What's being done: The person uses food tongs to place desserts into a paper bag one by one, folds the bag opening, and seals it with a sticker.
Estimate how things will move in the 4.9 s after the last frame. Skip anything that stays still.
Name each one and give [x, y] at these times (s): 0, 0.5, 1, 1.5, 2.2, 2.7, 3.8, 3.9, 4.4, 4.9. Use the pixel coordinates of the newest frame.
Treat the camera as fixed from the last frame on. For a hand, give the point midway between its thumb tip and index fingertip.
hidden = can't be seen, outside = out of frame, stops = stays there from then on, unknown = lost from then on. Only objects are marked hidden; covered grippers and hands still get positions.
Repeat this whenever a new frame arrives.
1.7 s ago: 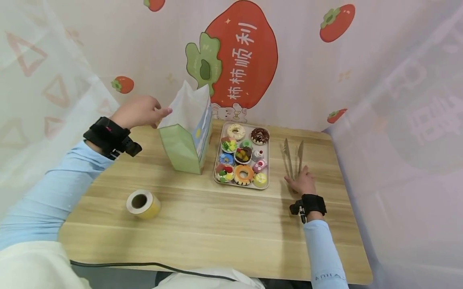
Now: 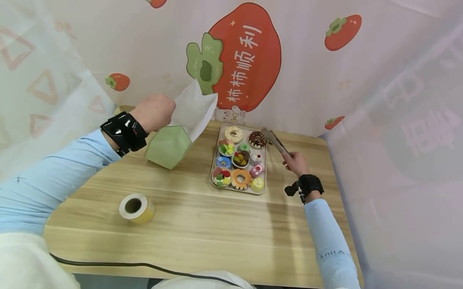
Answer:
metal food tongs: [278, 144] [275, 142] [276, 145] [280, 143] [276, 126] [244, 113] [185, 122] [182, 124] stops
chocolate donut: [258, 140] [257, 139] [257, 140] [260, 135] [250, 114] [212, 107] hidden hidden hidden hidden
right hand: [281, 157] [279, 153] [279, 155] [285, 156] [282, 145] [257, 134] [191, 125] [187, 126] [185, 133] [187, 127]

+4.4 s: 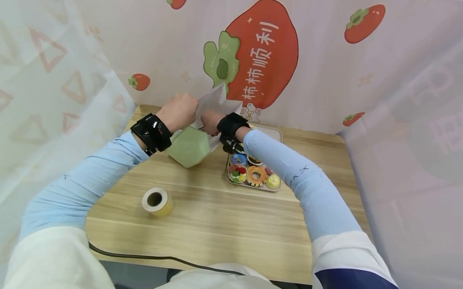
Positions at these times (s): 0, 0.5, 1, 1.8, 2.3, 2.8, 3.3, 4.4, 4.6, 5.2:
metal food tongs: [199, 121] [198, 122] [262, 102] [302, 191] [296, 189] [295, 186] [307, 189] [273, 126] [254, 119] [214, 121]
small yellow cake: [273, 182] [273, 182] [273, 182] [273, 182] [273, 182] [274, 179] [277, 179] [235, 112] [215, 112] [196, 122]
left hand: [184, 114] [181, 112] [177, 113] [175, 112] [174, 112] [176, 112] stops
right hand: [202, 130] [205, 124] [277, 117] [312, 205] [306, 200] [308, 200] [320, 205] [291, 148] [270, 137] [221, 124]

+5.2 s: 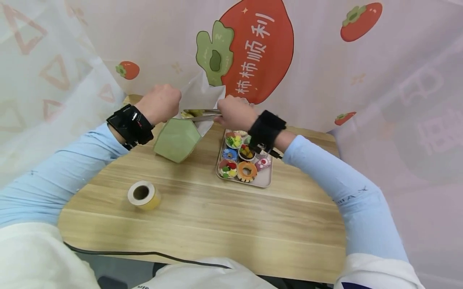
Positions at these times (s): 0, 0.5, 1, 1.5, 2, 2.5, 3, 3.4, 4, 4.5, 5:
metal food tongs: [205, 115] [189, 118] [196, 115] [202, 112] [261, 113] [290, 158] [288, 174] [285, 176] [287, 177] [293, 160] [259, 114]
pink cake slice: [263, 164] [263, 164] [263, 164] [263, 164] [263, 164] [263, 164] [263, 164] [264, 165] [263, 165] [263, 143] [218, 102]
right hand: [212, 119] [197, 115] [196, 123] [215, 116] [277, 129] [300, 173] [297, 186] [293, 187] [294, 190] [302, 180] [278, 138]

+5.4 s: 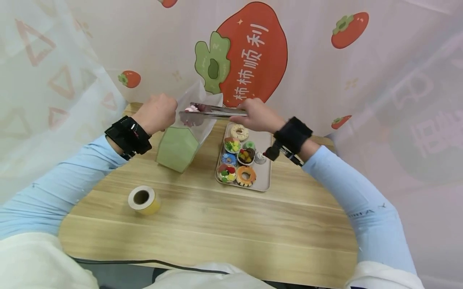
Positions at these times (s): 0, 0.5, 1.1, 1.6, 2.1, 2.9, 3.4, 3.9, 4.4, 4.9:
metal food tongs: [216, 112] [190, 121] [186, 126] [202, 112] [260, 122] [284, 165] [280, 163] [288, 161] [291, 141] [254, 112]
white cupcake with cherry: [261, 158] [261, 158] [261, 158] [261, 158] [261, 158] [261, 158] [262, 155] [267, 150] [264, 123] [214, 94]
right hand: [230, 121] [198, 120] [192, 126] [214, 116] [277, 142] [294, 178] [290, 176] [297, 174] [305, 163] [272, 134]

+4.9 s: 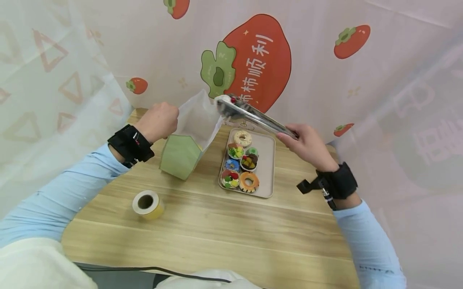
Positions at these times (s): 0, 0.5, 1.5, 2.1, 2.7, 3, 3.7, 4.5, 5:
metal food tongs: [260, 119] [211, 123] [198, 126] [260, 125] [286, 183] [279, 186] [278, 188] [287, 161] [252, 123]
white cupcake with cherry: [224, 102] [193, 124] [198, 139] stops
orange glazed donut: [249, 182] [249, 182] [249, 182] [249, 182] [249, 182] [249, 182] [251, 180] [254, 146] [213, 116]
right hand: [277, 141] [222, 129] [208, 128] [276, 143] [295, 196] [286, 200] [287, 203] [298, 181] [267, 143]

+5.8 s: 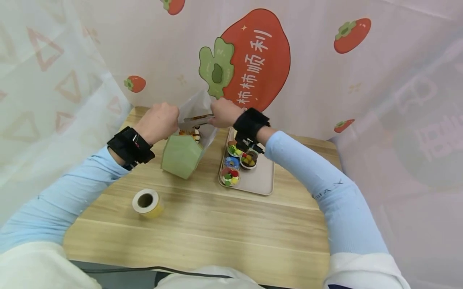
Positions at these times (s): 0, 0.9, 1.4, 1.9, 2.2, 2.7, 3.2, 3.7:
metal food tongs: [198, 120] [205, 115] [254, 125] [265, 186] [257, 191] [249, 189] [257, 191] [271, 186]
orange glazed donut: [190, 133] [197, 140] stops
fruit tart with red, green and yellow toppings: [229, 177] [229, 177] [229, 177] [229, 177] [229, 177] [231, 175] [237, 175] [246, 163]
right hand: [209, 120] [215, 117] [273, 144] [276, 201] [269, 206] [261, 201] [267, 206] [280, 203]

